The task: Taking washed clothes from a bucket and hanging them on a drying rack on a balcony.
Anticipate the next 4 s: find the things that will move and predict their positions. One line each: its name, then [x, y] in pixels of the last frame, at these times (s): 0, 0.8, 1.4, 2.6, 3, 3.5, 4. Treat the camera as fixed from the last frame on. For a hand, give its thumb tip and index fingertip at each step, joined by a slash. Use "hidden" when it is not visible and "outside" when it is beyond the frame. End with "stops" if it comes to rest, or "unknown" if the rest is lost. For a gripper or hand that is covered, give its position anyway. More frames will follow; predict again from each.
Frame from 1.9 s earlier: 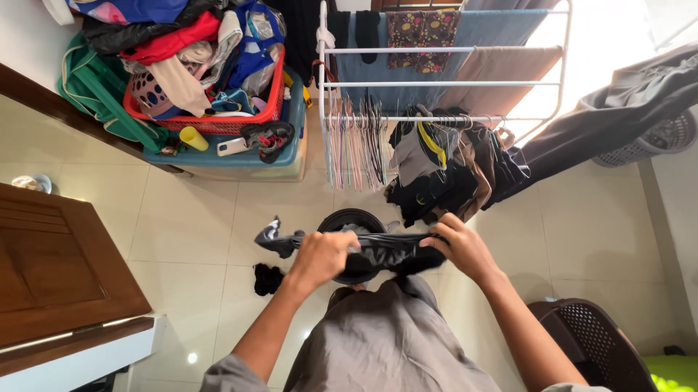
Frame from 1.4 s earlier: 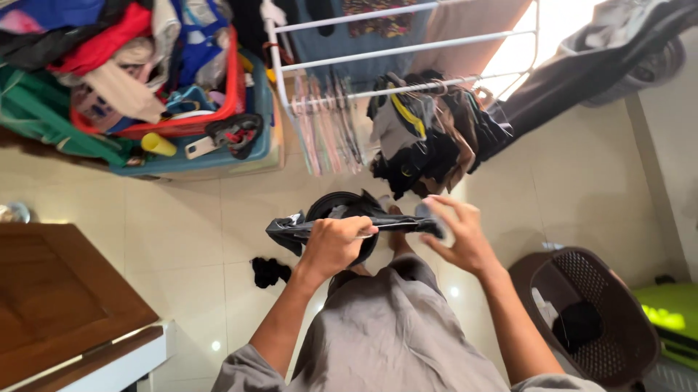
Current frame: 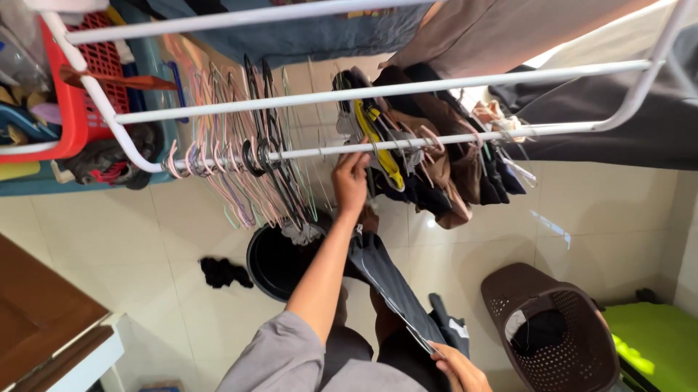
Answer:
black T-shirt with white lettering on a wire hanger: [395, 285] [358, 210] [345, 169] stops
small white garment: [300, 231] [300, 231] [300, 231] [269, 300] [290, 291] [311, 300] [335, 292]
left hand: [366, 155]/[365, 139] [293, 153]/[288, 139] [300, 213]/[276, 195] [263, 304]/[269, 295] [249, 321]/[248, 304] [231, 342]/[231, 321] [243, 323]/[238, 319]
right hand: [442, 360]/[435, 344] [388, 241]/[383, 235] [344, 173]/[356, 162] [276, 337]/[275, 323] [302, 313]/[316, 299] [403, 277]/[403, 275] [398, 277]/[388, 281]

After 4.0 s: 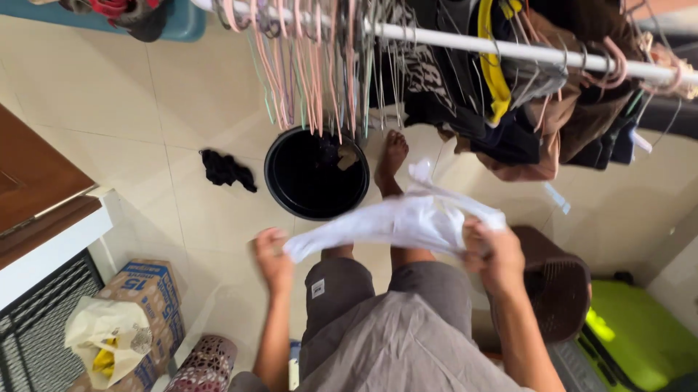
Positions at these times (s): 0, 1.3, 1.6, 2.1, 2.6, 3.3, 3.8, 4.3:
small white garment: [398, 225] [380, 204] [376, 206] [395, 219] [411, 184] [435, 105] [445, 76] [424, 68]
left hand: [281, 237]/[276, 231] [324, 243]/[332, 238] [390, 255]/[404, 247] [326, 246]/[319, 232] [437, 228]/[440, 226] [451, 98]/[465, 68] [475, 78]/[434, 51] [406, 189]/[404, 171]
right hand: [485, 226]/[471, 227] [424, 237]/[427, 226] [386, 277]/[384, 264] [486, 225]/[485, 240] [467, 231]/[461, 221] [479, 116]/[478, 79] [476, 91]/[478, 82] [452, 122]/[471, 117]

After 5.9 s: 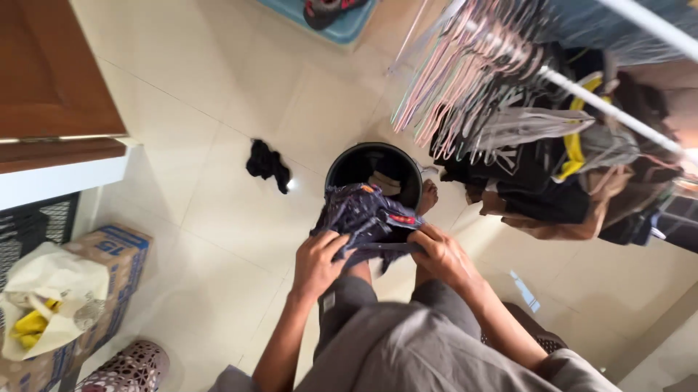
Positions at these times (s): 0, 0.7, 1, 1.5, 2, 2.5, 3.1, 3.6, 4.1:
navy speckled floral shirt: [369, 223] [377, 328] [406, 373] outside outside outside outside outside [386, 364]
left hand: [353, 251]/[345, 238] [357, 337]/[358, 317] [373, 313]/[374, 300] outside outside outside outside outside [211, 237]/[195, 218]
right hand: [416, 253]/[413, 238] outside outside outside outside outside outside outside outside

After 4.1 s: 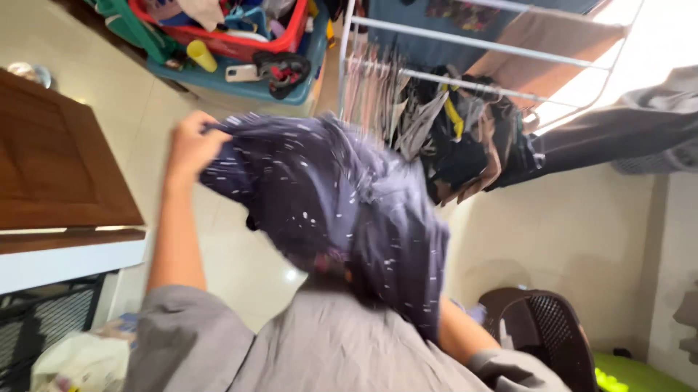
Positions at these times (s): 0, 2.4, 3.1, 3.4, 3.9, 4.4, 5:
navy speckled floral shirt: [338, 207] [322, 190] [327, 188] [345, 201] [409, 206] [573, 334] outside
pink plastic hanger: hidden [349, 108] [377, 158] [363, 242] [446, 265] [619, 381] outside
left hand: [227, 136]/[220, 129] [298, 249]/[288, 251] [282, 199]/[277, 207] [304, 189]/[297, 192] [434, 266]/[464, 228] [638, 290]/[650, 311] outside
right hand: [686, 322]/[655, 301] [353, 89]/[356, 90] [394, 172]/[395, 165] [401, 264]/[395, 249] [446, 257]/[442, 245] [589, 387]/[561, 338] outside

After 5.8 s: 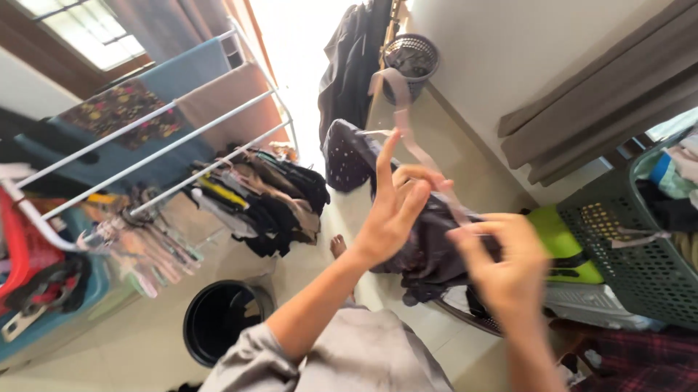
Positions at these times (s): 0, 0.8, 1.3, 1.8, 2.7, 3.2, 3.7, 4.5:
navy speckled floral shirt: [414, 223] [338, 79] [322, 93] [330, 62] outside outside outside outside
pink plastic hanger: [406, 139] [310, 21] [299, 50] outside outside outside outside outside
bunch of black clothes on hangers: [351, 71] [351, 71] [347, 69] [331, 74] [360, 44] outside outside outside
left hand: [417, 181]/[414, 150] [316, 49]/[307, 41] [294, 65]/[294, 73] unknown
right hand: [456, 231]/[470, 226] [375, 40]/[383, 38] [346, 43]/[372, 34] [349, 4]/outside outside outside outside outside

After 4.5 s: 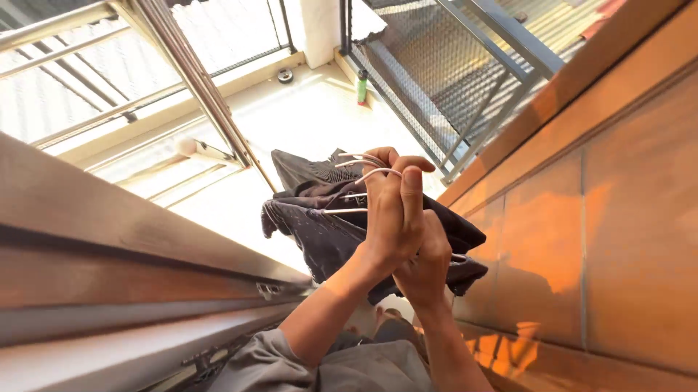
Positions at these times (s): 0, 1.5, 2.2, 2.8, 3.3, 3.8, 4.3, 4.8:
navy speckled floral shirt: [327, 234] [202, 14] [189, 43] [172, 42] [152, 31] stops
pink plastic hanger: [360, 207] outside outside outside outside stops
bunch of black clothes on hangers: [420, 229] outside [247, 10] outside outside outside outside outside
left hand: [412, 169]/[426, 163] [243, 5]/outside [296, 62]/[283, 62] outside outside outside outside outside
right hand: [389, 231]/[401, 214] outside outside outside outside outside outside outside

